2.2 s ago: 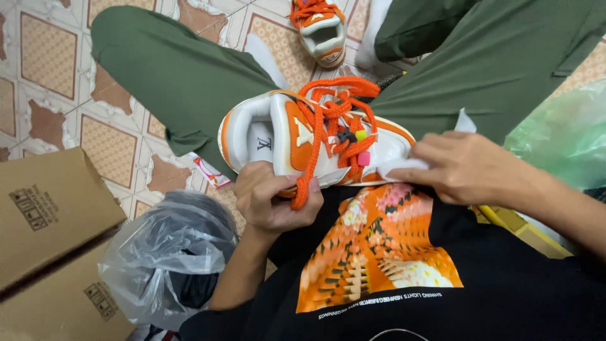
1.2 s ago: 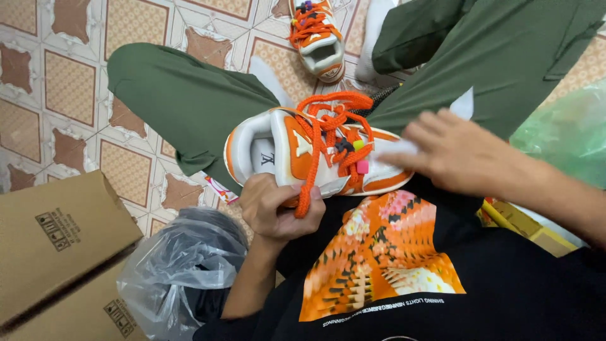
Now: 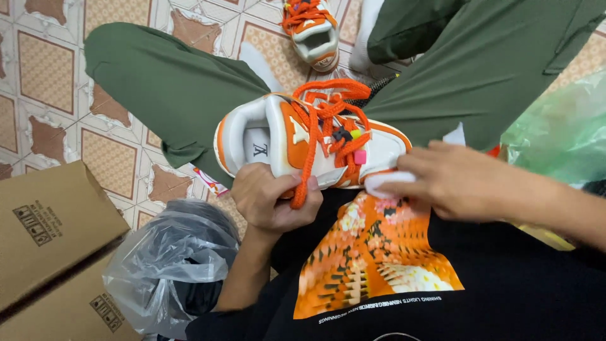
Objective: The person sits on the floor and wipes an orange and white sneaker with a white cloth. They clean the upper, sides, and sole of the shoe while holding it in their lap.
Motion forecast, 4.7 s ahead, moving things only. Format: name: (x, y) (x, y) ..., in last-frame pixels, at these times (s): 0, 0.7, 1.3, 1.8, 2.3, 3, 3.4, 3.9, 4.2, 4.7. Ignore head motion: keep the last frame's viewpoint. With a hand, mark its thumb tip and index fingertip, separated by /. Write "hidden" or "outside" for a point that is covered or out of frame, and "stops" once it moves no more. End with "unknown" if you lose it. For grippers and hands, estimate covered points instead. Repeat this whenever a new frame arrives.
white cloth: (390, 182) (412, 126) (395, 159) (401, 167) (401, 164) (403, 164) (401, 161) (401, 157) (407, 145) (407, 146)
right hand: (418, 197)/(376, 186) (439, 157)/(407, 127) (426, 191)/(387, 160) (436, 192)/(391, 166) (428, 190)/(388, 167) (445, 172)/(385, 164) (430, 181)/(387, 158) (427, 184)/(388, 154) (441, 169)/(398, 144) (437, 169)/(399, 147)

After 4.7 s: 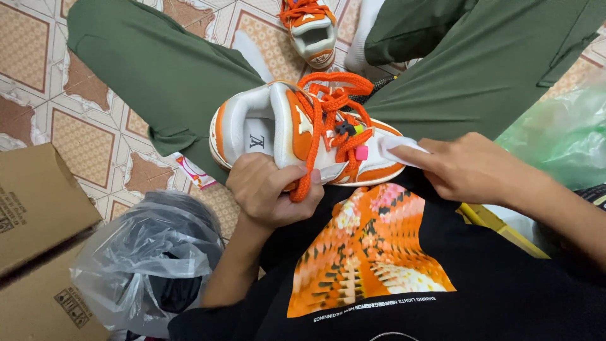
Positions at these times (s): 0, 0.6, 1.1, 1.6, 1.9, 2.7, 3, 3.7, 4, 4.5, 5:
white cloth: (401, 148) (396, 169) (402, 138) (393, 157) (404, 131) (408, 151) (423, 114) (409, 129) (395, 173) (405, 162) (413, 125)
right hand: (429, 172)/(393, 149) (426, 188)/(380, 171) (433, 167)/(392, 140) (421, 183)/(383, 154) (432, 165)/(396, 133) (435, 176)/(400, 158) (440, 147)/(412, 114) (435, 155)/(395, 124) (434, 188)/(383, 173) (442, 173)/(384, 167) (436, 151)/(398, 122)

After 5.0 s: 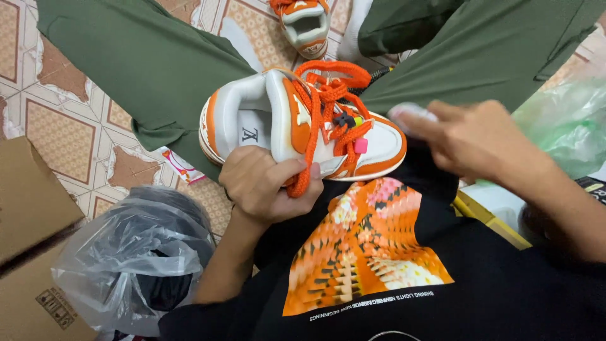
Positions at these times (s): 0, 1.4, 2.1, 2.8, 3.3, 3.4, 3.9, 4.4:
white cloth: (413, 115) (399, 129) (394, 167) (403, 127) (398, 153) (404, 125) (402, 126) (392, 146)
right hand: (436, 142)/(398, 112) (422, 157)/(387, 128) (423, 181)/(370, 167) (424, 153)/(385, 128) (426, 165)/(377, 156) (429, 147)/(389, 125) (422, 148)/(383, 129) (407, 161)/(369, 146)

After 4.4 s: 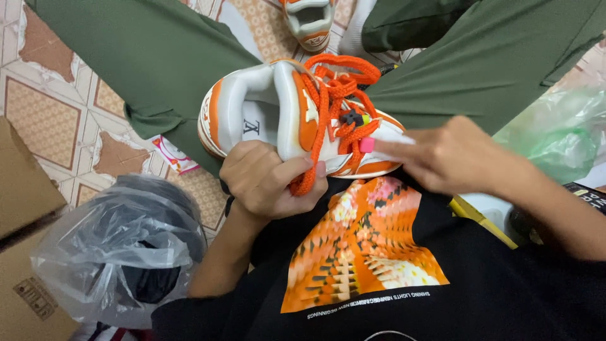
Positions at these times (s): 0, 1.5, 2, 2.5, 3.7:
white cloth: (393, 145) (403, 141) (406, 137) (449, 96) (486, 146)
left hand: (319, 159)/(307, 163) (322, 158)/(308, 161) (319, 148)/(307, 154) (317, 153)/(308, 157) (304, 186)/(285, 189)
right hand: (407, 160)/(370, 144) (420, 164)/(390, 144) (427, 160)/(393, 138) (419, 126)/(454, 115) (454, 172)/(422, 158)

